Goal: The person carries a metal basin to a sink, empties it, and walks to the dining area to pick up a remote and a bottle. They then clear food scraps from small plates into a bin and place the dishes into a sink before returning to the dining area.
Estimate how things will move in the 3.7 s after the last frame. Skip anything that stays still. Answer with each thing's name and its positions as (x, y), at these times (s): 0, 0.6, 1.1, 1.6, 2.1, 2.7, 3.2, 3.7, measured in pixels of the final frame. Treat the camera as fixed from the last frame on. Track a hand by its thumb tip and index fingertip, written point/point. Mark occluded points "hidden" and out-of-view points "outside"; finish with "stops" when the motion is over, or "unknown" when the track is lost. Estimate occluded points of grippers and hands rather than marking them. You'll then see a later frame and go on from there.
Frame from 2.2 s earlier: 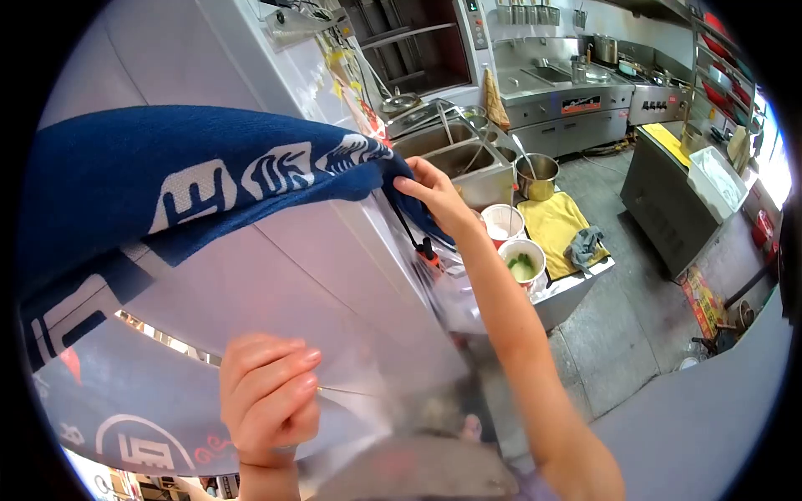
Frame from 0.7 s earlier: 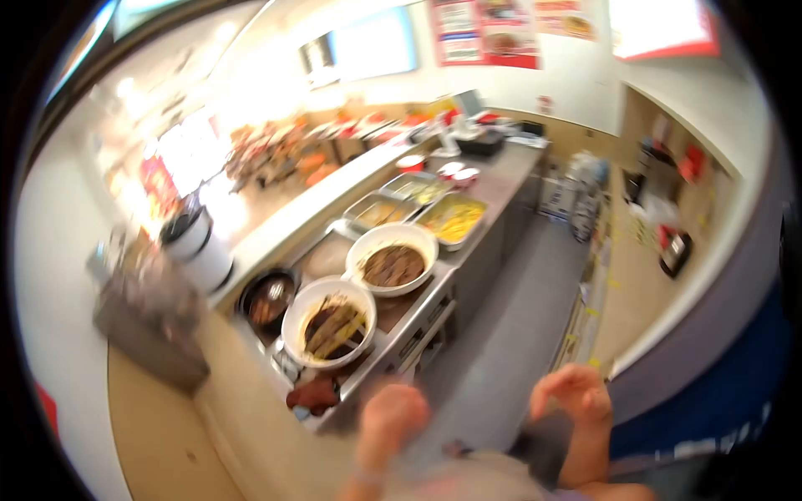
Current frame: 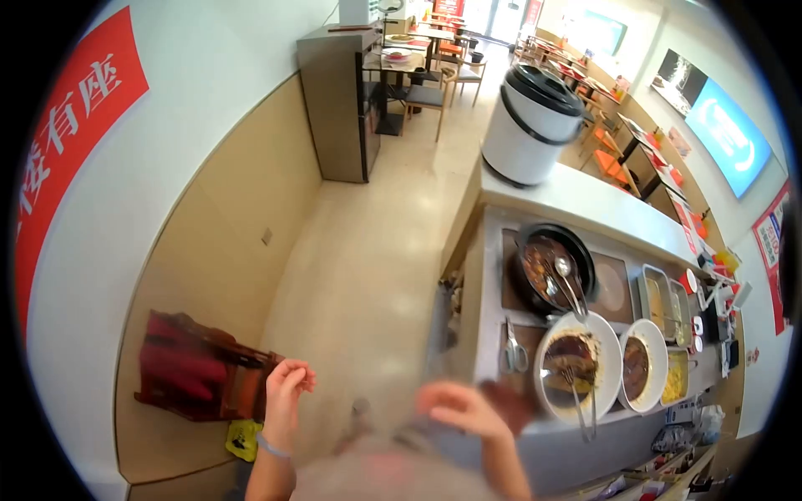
left hand: (301, 367)/(306, 363) (322, 143)/(326, 143) (400, 74)/(403, 77) (472, 62)/(473, 64) (457, 61)/(458, 62) (476, 44)/(477, 46) (463, 61)/(468, 69) (469, 72)/(474, 75)
right hand: (434, 410)/(422, 391) (397, 144)/(395, 142) (416, 94)/(416, 94) (480, 94)/(482, 97) (503, 127)/(503, 131) (520, 104)/(519, 105) (524, 71)/(523, 72) (517, 64)/(518, 65)

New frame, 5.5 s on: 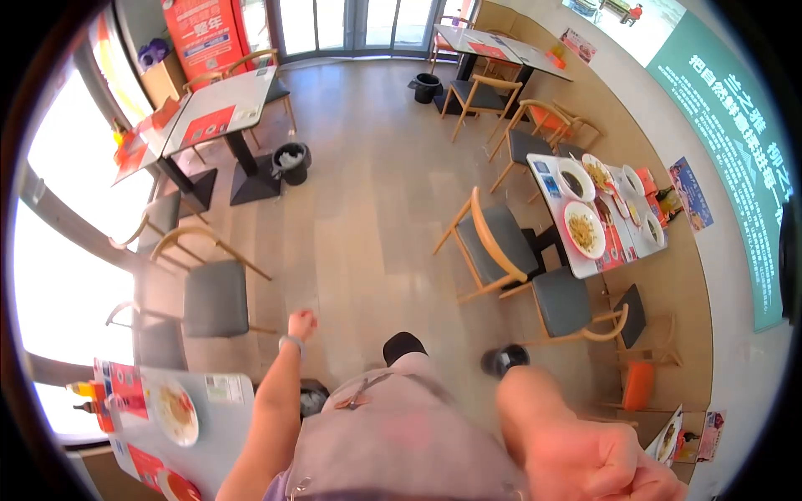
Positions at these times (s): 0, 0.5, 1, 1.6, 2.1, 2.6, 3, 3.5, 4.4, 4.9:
white remote control: hidden (475, 38) (475, 38) (475, 38) (470, 12) outside outside outside outside (471, 33)
left hand: (310, 314)/(314, 315) (298, 259)/(298, 264) (325, 84)/(325, 87) (345, 65)/(346, 66) (358, 28)/(358, 30) unknown
right hand: outside outside (417, 7)/(420, 7) (469, 39)/(469, 43) (479, 50)/(485, 52) unknown

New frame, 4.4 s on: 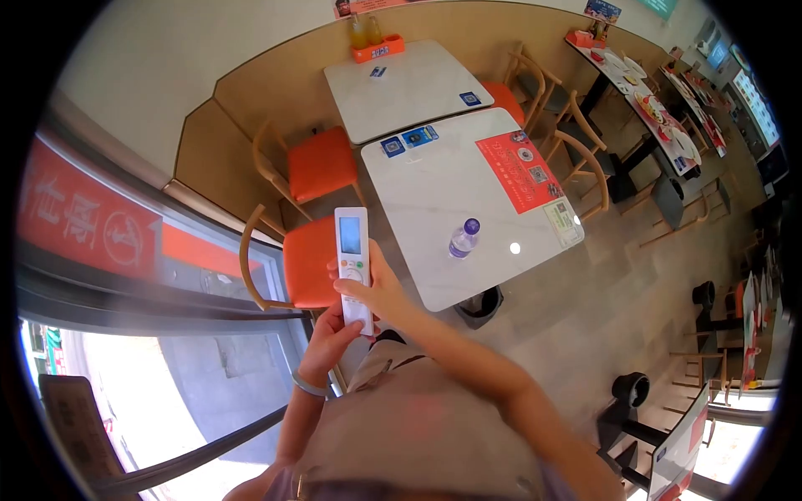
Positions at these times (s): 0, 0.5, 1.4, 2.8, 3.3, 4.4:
white remote control: (355, 269) (423, 211) (427, 191) (427, 191) hidden hidden
clear bottle with purple cap and label: (464, 239) (464, 239) (464, 239) (613, 421) (677, 353) (717, 218)
left hand: (358, 320)/(363, 297) (406, 225)/(407, 224) (415, 161)/(413, 162) (452, 324)/(449, 326) (628, 289)/(626, 285) (723, 215)/(722, 209)
right hand: (340, 281)/(346, 243) (497, 340)/(494, 338) (452, 389)/(453, 389) (629, 419)/(634, 421) (688, 351)/(692, 353) (723, 211)/(723, 207)

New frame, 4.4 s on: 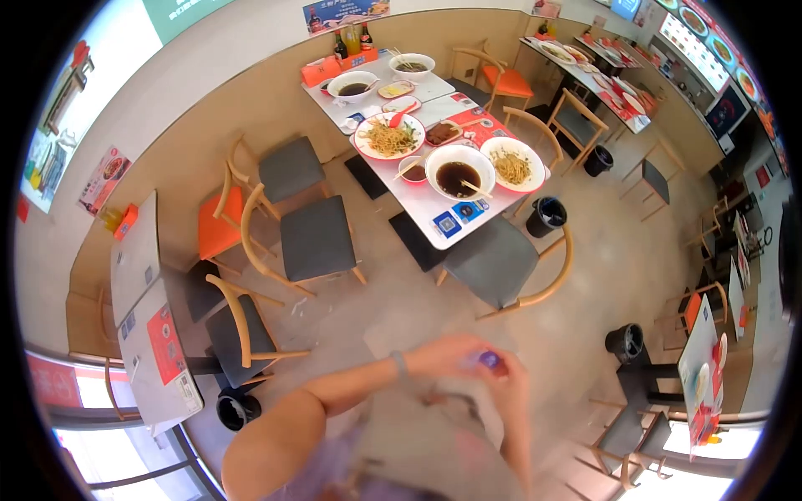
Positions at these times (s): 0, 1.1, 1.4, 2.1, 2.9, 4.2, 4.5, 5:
clear bottle with purple cap and label: (486, 361) (617, 322) (631, 307) (672, 272) (700, 312) (709, 334) (705, 318) (680, 268)
pink-labelled plastic bottle: hidden hidden hidden (706, 417) (706, 417) (734, 364) (729, 328) (710, 274)
left hand: (476, 374)/(491, 348) (635, 320)/(637, 308) (655, 303)/(656, 293) (693, 273)/(695, 270) (714, 313)/(715, 311) (725, 344)/(727, 339) (728, 329)/(730, 322) (711, 272)/(709, 268)
right hand: (477, 364)/(489, 350) (634, 314)/(639, 307) (667, 315)/(671, 308) (696, 392)/(695, 397) (691, 414)/(692, 417) (733, 364)/(733, 370) (726, 326)/(728, 328) (707, 271)/(710, 271)

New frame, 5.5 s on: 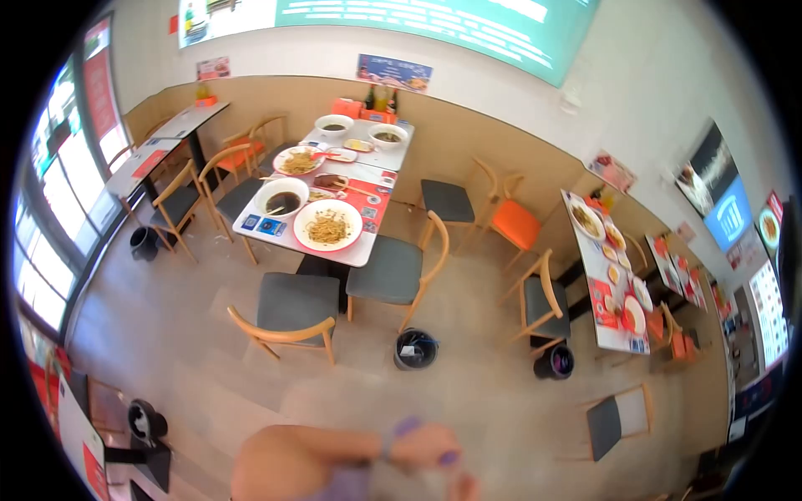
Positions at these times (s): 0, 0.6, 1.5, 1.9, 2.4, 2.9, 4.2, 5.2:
clear bottle with purple cap and label: (417, 433) (476, 397) (526, 307) (535, 311) (581, 329) (602, 339) (631, 361) (659, 451)
pink-labelled plastic bottle: hidden hidden (553, 317) (561, 316) (594, 335) (615, 347) (632, 379) (662, 456)
left hand: (451, 462)/(450, 454) (507, 397)/(498, 390) (558, 307)/(553, 305) (565, 306)/(558, 304) (587, 332)/(585, 321) (606, 341)/(606, 333) (630, 371)/(636, 368) (661, 460)/(665, 456)
right hand: (448, 487)/(454, 480) (502, 428)/(504, 422) (536, 376)/(536, 377) (551, 383)/(550, 385) (587, 395)/(586, 398) (611, 406)/(606, 410) (617, 435)/(612, 439) (635, 500)/(633, 500)

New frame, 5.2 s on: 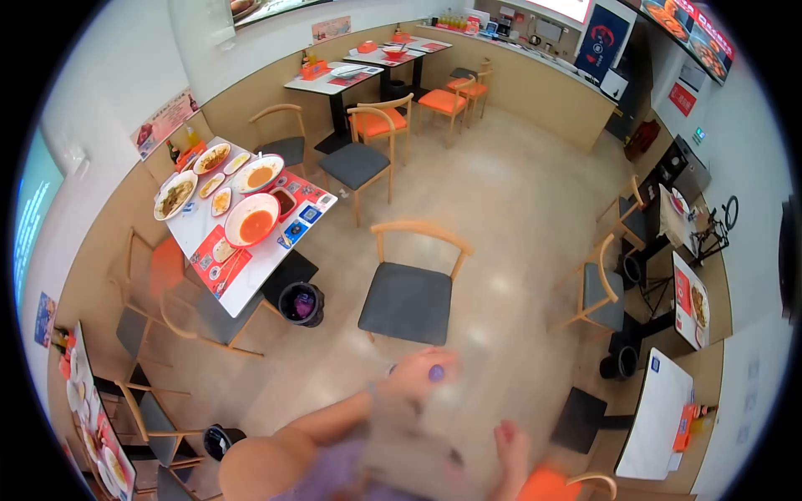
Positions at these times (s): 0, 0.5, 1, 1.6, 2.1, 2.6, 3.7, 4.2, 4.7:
clear bottle with purple cap and label: (422, 373) (420, 311) (376, 334) (512, 228) (519, 184) (527, 359) (260, 469) (166, 440) (114, 404)
pink-labelled plastic bottle: (449, 366) (440, 290) (478, 251) (513, 214) (523, 170) (505, 347) (231, 460) (153, 424) (110, 386)
left hand: (451, 376)/(457, 359) (440, 300)/(440, 284) (381, 314)/(376, 300) (512, 220)/(508, 212) (520, 177)/(514, 168) (512, 352)/(502, 359) (237, 476)/(229, 483) (151, 440)/(146, 441) (105, 399)/(101, 397)
right hand: (498, 428)/(503, 421) (513, 358)/(513, 352) (503, 303)/(500, 298) (577, 247)/(574, 246) (574, 221)/(571, 220) (510, 217)/(511, 216) (232, 283)/(233, 286) (228, 267)/(234, 260) (217, 267)/(223, 272)

